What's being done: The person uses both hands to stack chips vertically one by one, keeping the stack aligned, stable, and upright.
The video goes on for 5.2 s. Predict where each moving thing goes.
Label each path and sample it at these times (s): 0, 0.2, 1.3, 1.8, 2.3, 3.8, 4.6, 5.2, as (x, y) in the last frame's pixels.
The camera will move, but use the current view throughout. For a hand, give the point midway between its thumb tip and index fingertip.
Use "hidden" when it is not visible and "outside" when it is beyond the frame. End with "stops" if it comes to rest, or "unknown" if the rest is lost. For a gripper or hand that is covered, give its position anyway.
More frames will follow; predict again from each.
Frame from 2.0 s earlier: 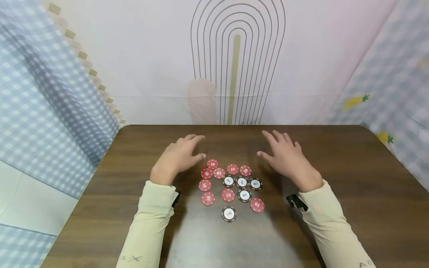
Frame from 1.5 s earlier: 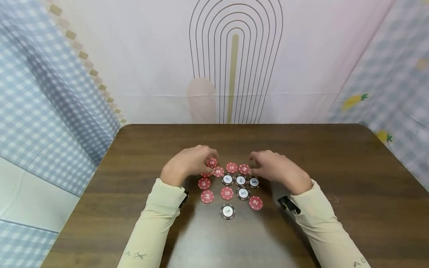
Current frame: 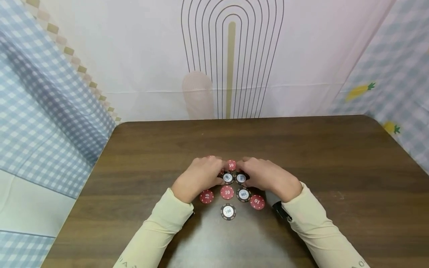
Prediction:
black 100 poker chip: (241, 179) (241, 178) (229, 177) stops
black 100 poker chip: hidden hidden hidden hidden hidden (254, 181) (249, 180) (237, 178)
right hand: (241, 178) (242, 178) (231, 178) (232, 179) (236, 173) (255, 177) (254, 183) (239, 177)

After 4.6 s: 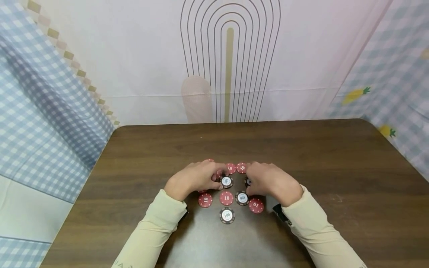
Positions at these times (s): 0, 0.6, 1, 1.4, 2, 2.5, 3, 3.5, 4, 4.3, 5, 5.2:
black 100 poker chip: (248, 182) (236, 180) (229, 182) (228, 183) stops
black 100 poker chip: (242, 198) (242, 198) (242, 198) (242, 198) (242, 198) (242, 198) (240, 198) (240, 197) (240, 196) (238, 189) (231, 183) (230, 181)
right hand: (252, 186) (237, 180) (231, 183) (236, 188) (236, 185) (237, 186) (243, 198) (245, 200) (244, 198) (240, 188) (232, 185) (231, 181)

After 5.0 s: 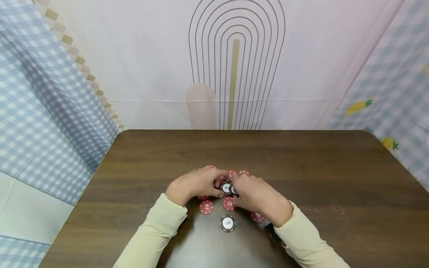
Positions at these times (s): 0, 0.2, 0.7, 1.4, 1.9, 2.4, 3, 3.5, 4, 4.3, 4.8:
red 10 poker chip: (257, 217) (257, 217) (257, 217) (257, 217) (257, 217) (258, 214) (254, 216) (245, 205) (239, 194) (232, 187) (226, 186)
right hand: (234, 191) (233, 187) (232, 187) (233, 187) (250, 199) (262, 211) (261, 216) (251, 209) (243, 194) (235, 187) (232, 184)

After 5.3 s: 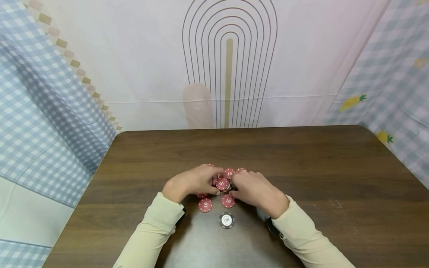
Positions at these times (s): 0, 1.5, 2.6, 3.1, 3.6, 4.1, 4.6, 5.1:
red 10 poker chip: (241, 170) (241, 173) (243, 176) (235, 179) (227, 184) stops
right hand: (237, 193) (247, 173) (249, 178) (240, 181) (232, 186) (233, 188) stops

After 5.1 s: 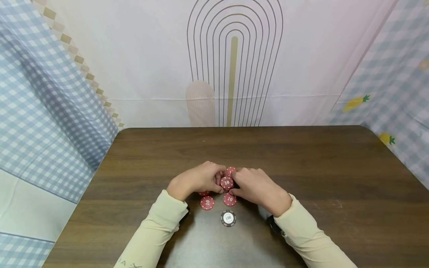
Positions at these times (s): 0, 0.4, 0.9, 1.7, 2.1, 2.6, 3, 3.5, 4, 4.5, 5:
red 10 poker chip: (230, 199) (230, 199) (230, 199) (228, 198) (227, 199) (229, 198) (231, 195) (235, 187) (228, 180) stops
right hand: (235, 188) (238, 187) (240, 185) (234, 200) (232, 200) (235, 200) (238, 199) (241, 188) (235, 181) stops

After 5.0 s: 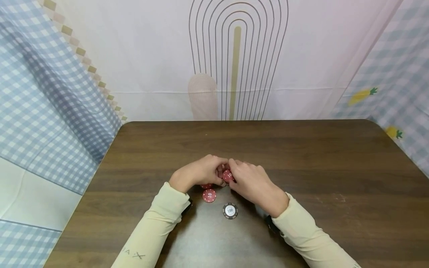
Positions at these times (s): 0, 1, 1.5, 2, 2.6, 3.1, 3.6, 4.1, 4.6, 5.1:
black 100 poker chip: (230, 211) (230, 211) (230, 211) (230, 211) (231, 211) (231, 212) (236, 211) (237, 189) (239, 174) (233, 173)
right hand: (234, 175) (233, 178) (236, 193) (238, 209) (233, 211) (234, 211) (240, 209) (241, 188) (245, 175) (238, 175)

